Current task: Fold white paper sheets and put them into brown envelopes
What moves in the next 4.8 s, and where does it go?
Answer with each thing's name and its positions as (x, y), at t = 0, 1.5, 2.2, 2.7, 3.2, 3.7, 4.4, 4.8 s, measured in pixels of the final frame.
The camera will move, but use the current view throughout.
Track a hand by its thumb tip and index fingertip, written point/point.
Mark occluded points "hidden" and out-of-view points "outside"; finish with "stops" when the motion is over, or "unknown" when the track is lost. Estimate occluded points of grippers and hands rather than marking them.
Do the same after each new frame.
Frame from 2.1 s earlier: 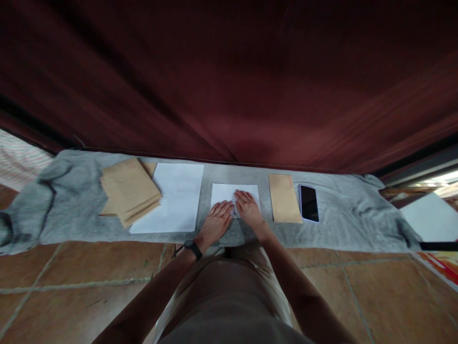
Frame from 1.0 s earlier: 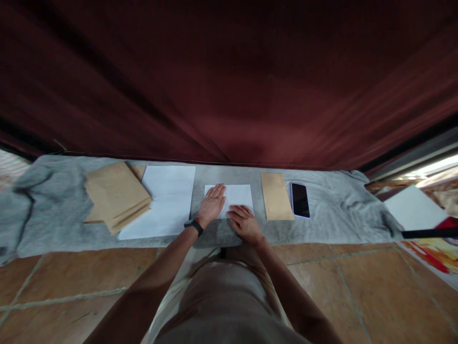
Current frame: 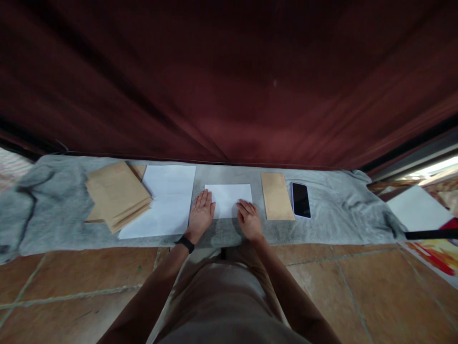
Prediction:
left hand: (214, 205)/(213, 193) (213, 195)/(216, 195) (216, 205)/(213, 195) (210, 201)/(214, 191) (209, 200)/(205, 186) (233, 211)/(233, 199) (224, 207)/(224, 196) (229, 208)/(235, 196)
right hand: (241, 213)/(235, 205) (235, 210)/(229, 196) (243, 210)/(243, 210) (238, 220)/(234, 220) (234, 211)/(229, 202) (235, 212)/(230, 201) stops

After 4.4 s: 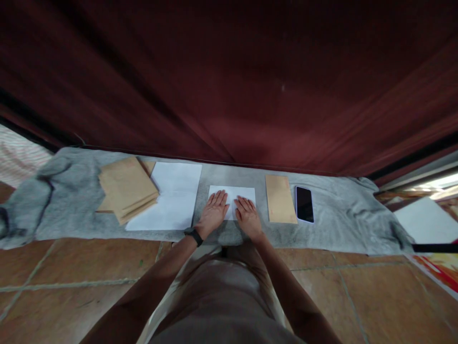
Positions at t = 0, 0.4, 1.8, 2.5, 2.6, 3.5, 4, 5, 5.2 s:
left hand: (227, 206)/(228, 195) (232, 207)/(238, 196) (231, 193)/(231, 188) (233, 193)/(231, 187) (231, 192)/(231, 188) (223, 202)/(219, 203) (221, 206)/(219, 206) (217, 202)/(217, 204) (216, 203)/(216, 204)
right hand: (238, 211)/(234, 202) (240, 212)/(237, 202) (243, 220)/(241, 209) (242, 220)/(241, 209) (243, 219)/(241, 209) (244, 210)/(240, 201) (229, 215)/(228, 205) (240, 222)/(239, 210) (237, 222)/(235, 211)

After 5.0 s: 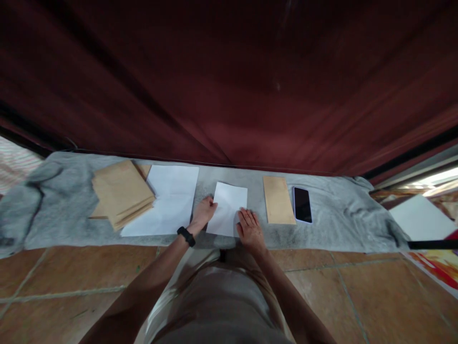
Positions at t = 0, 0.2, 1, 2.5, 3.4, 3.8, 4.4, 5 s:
left hand: (215, 205)/(215, 207) (214, 206)/(214, 207) (230, 215)/(231, 203) (223, 237)/(227, 224) (217, 229)/(223, 226) (217, 224)/(218, 223) (214, 217)/(212, 209) (213, 213)/(209, 206)
right hand: (239, 225)/(237, 213) (235, 224)/(233, 213) (236, 227)/(234, 215) (238, 214)/(235, 205) (250, 235)/(239, 226) (246, 224)/(242, 223) (246, 216)/(244, 217) (245, 212)/(245, 214)

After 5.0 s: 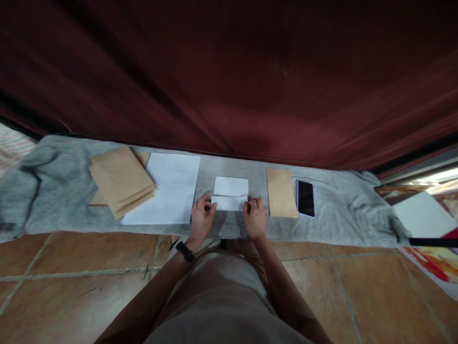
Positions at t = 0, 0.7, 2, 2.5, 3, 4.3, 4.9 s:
right hand: (247, 204)/(248, 206) (247, 203)/(248, 205) (248, 200)/(249, 203) (250, 199)/(251, 197) (236, 213)/(233, 202) (234, 211)/(233, 198) (233, 211)/(233, 197)

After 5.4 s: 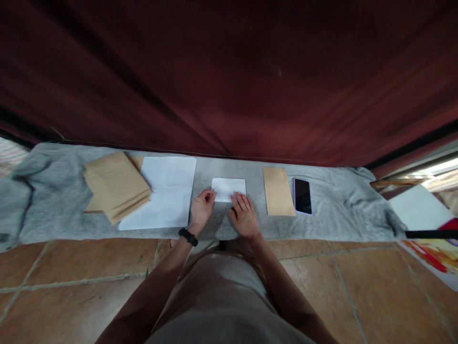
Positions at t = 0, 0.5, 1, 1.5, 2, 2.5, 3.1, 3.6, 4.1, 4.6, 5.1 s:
left hand: (214, 194)/(214, 194) (213, 197)/(214, 192) (213, 196)/(213, 192) (214, 196)/(214, 191) (214, 196)/(213, 191) (228, 200)/(230, 194) (232, 208)/(230, 193) (230, 206)/(229, 193) (219, 187)/(228, 187) (225, 199)/(226, 192) (220, 191)/(223, 187)
right hand: (231, 211)/(231, 197) (231, 211)/(232, 197) (231, 210)/(231, 197) (227, 199)/(226, 191) (227, 197)/(230, 185) (234, 198)/(237, 186) (244, 192)/(246, 185) (240, 190)/(238, 191) (237, 210)/(228, 201) (241, 209)/(240, 195) (251, 198)/(249, 195)

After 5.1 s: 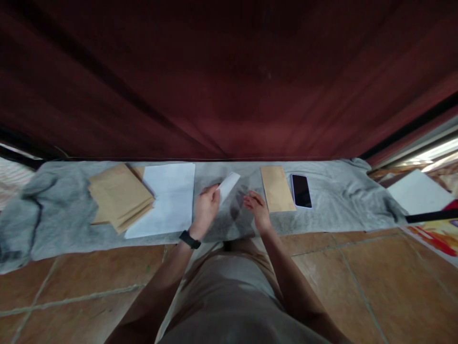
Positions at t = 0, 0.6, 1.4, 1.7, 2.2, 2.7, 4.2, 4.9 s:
folded white paper sheet: (227, 187) (231, 202) stops
left hand: (220, 193)/(223, 188) (234, 219)/(237, 212) (225, 214)/(222, 201) (227, 214)/(222, 200) (223, 216)/(217, 202) (225, 223)/(218, 208) (231, 232)/(228, 215) (231, 232)/(227, 216)
right hand: (250, 197)/(249, 195) (237, 206)/(231, 198) (225, 210)/(225, 198) (231, 206)/(231, 193) (236, 205)/(236, 192) (235, 205)/(236, 192) (232, 223)/(231, 208) (229, 217)/(229, 203)

